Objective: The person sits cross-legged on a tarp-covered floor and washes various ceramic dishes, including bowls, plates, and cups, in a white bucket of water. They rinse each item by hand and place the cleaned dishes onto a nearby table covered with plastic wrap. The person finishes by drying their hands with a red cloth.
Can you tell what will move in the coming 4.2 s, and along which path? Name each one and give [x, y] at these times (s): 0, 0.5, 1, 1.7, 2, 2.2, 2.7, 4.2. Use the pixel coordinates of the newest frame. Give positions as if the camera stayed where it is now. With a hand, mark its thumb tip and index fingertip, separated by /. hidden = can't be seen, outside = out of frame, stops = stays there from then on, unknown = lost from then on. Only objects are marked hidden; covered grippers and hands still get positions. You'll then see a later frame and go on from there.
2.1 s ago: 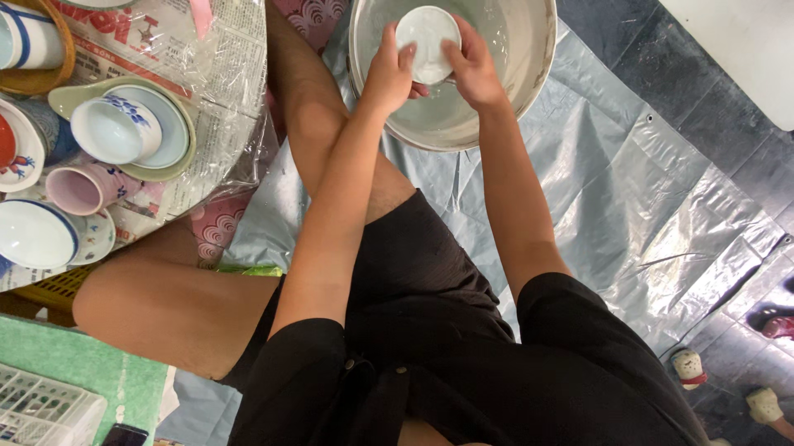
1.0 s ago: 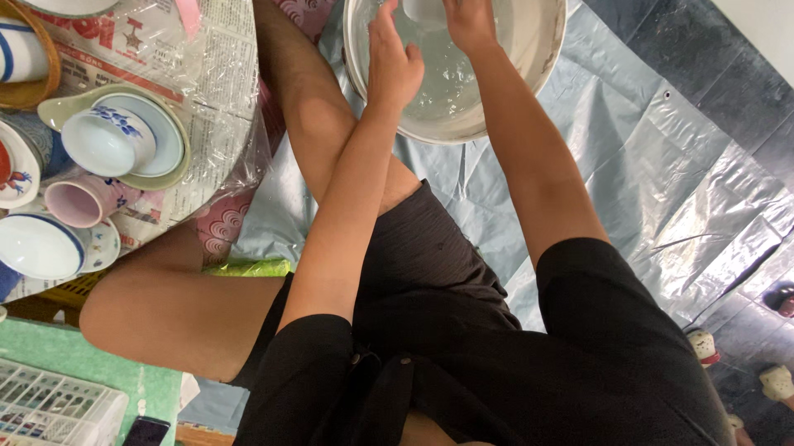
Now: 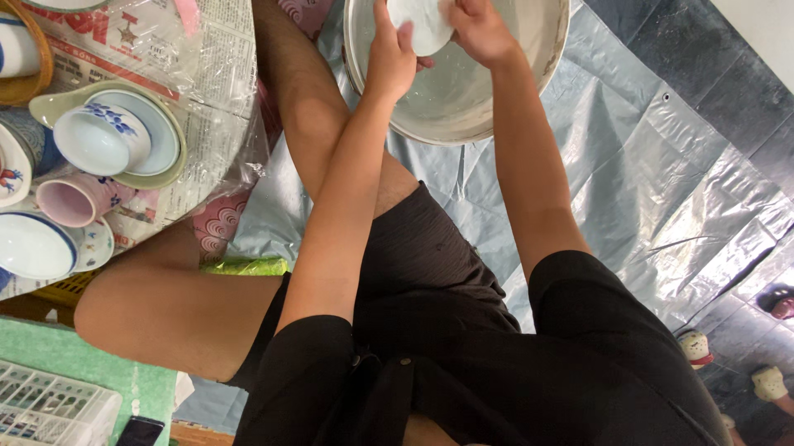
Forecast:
small shallow white bowl: [421, 21] [427, 20] [426, 22] [424, 25] [427, 22] [427, 28] [469, 10] outside
left hand: [415, 25]/outside [413, 32]/outside [411, 42]/outside [421, 29]/[398, 15] [428, 32]/outside [426, 24]/outside [437, 64]/outside [300, 190]/[297, 171]
right hand: [443, 14]/[436, 5] outside/[460, 6] outside/[469, 0] outside/[440, 13] [440, 24]/[437, 3] [446, 3]/[445, 12] [493, 17]/outside outside

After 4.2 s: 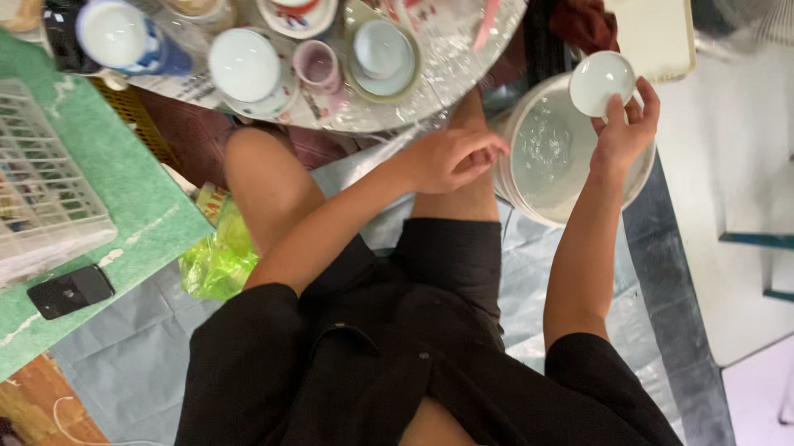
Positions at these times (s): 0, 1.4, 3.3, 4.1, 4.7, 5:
small shallow white bowl: [602, 84] outside outside hidden hidden hidden
small cream cup with blue pattern: hidden hidden [520, 1] [543, 146] [577, 143] [601, 150]
left hand: [485, 168]/[502, 154] [445, 175]/[446, 149] [440, 169]/[447, 151] [591, 165]/[614, 148] [562, 154]/[596, 126] [570, 169]/[602, 122]
right hand: [617, 99]/[641, 83] outside outside [529, 158]/[557, 138] [547, 154]/[579, 130] [576, 159]/[609, 135]

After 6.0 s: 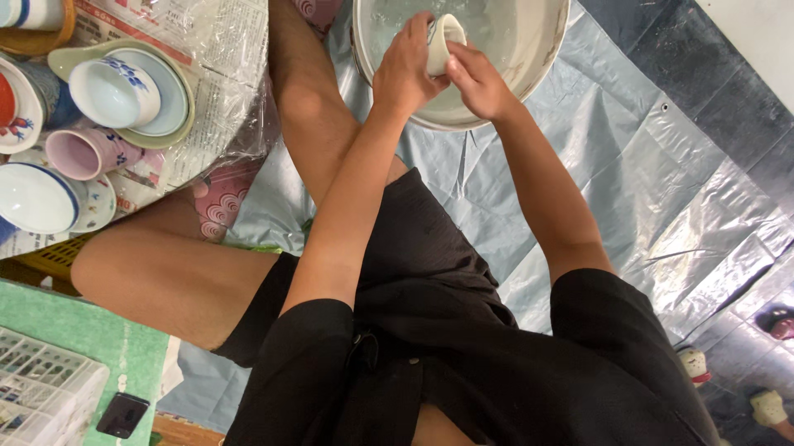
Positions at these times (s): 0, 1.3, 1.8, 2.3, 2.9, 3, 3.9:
small cream cup with blue pattern: [444, 45] [459, 14] [467, 16] [475, 17] [485, 19] [472, 15] hidden
left hand: [449, 75]/[429, 14] [462, 38]/outside unknown
right hand: [445, 63]/[436, 59] [497, 56]/[494, 71] [500, 50]/[497, 67] [497, 50]/[496, 66] [504, 45]/[499, 61] stops

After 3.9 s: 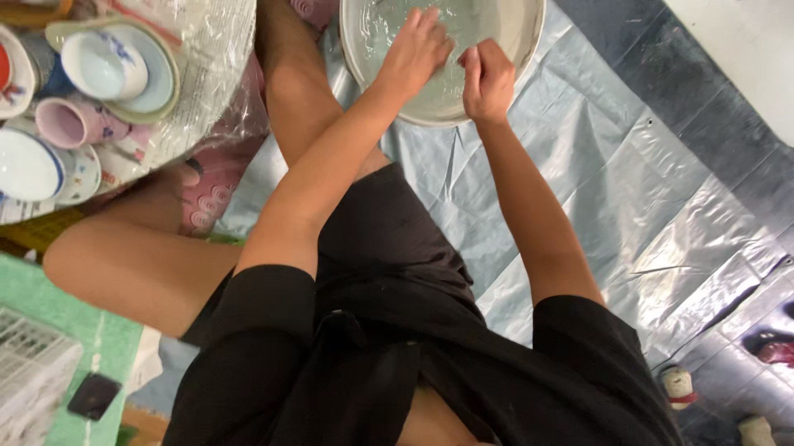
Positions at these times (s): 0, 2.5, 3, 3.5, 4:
tan cup with white interior: hidden [234, 82] [201, 97] [204, 65] [405, 69]
left hand: [432, 54]/[443, 36] [209, 129]/[199, 118] [167, 142]/[143, 122] [176, 118]/[164, 96] [367, 146]/[385, 125]

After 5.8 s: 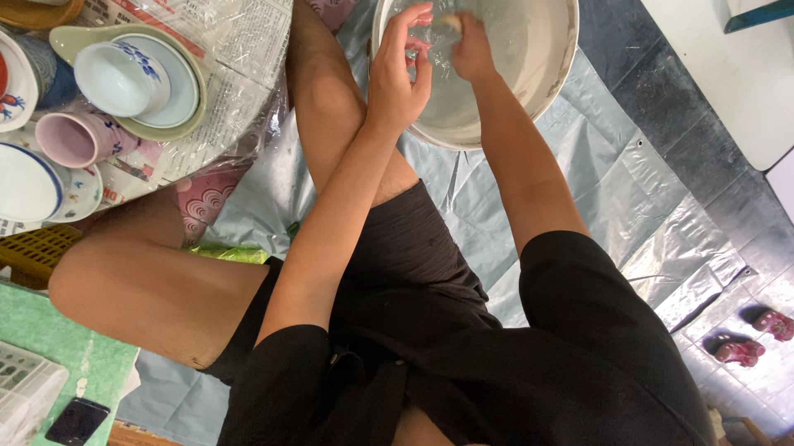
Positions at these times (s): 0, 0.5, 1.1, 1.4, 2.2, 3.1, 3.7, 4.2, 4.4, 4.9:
tan cup with white interior: [449, 27] [448, 39] [483, 71] [487, 64] [475, 51] [478, 38] [486, 45] [484, 55] [470, 59] [476, 52]
left hand: [420, 54]/[424, 7] [440, 78]/outside [472, 105]/[475, 41] [485, 102]/[474, 35] [479, 83]/[461, 38] [474, 57]/[468, 28] [475, 54]/[498, 43] [469, 60]/[488, 44] [473, 57]/[488, 46] [472, 86]/[478, 16]
right hand: [458, 39]/[458, 7] [453, 43]/[440, 18] [488, 74]/[483, 61] [482, 93]/[473, 80] [525, 81]/[518, 70] [515, 81]/[514, 79] [521, 75]/[515, 69] [524, 69]/[517, 65] [522, 69]/[517, 64] [485, 85]/[485, 72]

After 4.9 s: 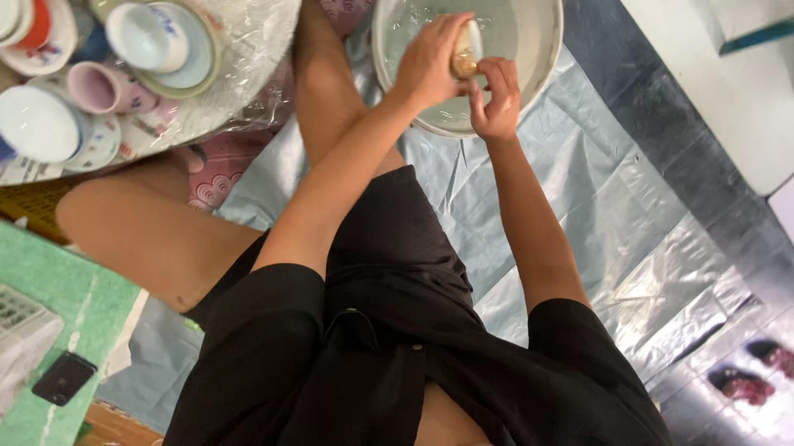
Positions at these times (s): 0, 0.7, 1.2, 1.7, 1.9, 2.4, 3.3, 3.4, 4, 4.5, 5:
tan cup with white interior: [466, 50] outside outside stops
left hand: [465, 87]/[470, 19] [283, 148]/[252, 119] [294, 161]/[263, 133] [296, 158]/[266, 127] [293, 158]/[262, 128] [299, 161]/[267, 134] [316, 158]/[297, 132] stops
right hand: [475, 83]/[475, 70] [254, 21]/[248, 15] [222, 22]/[208, 7] outside outside outside [483, 42]/[486, 32] [470, 46]/[476, 47] [451, 51]/[443, 53] [486, 34]/[477, 28] [498, 35]/[497, 49]

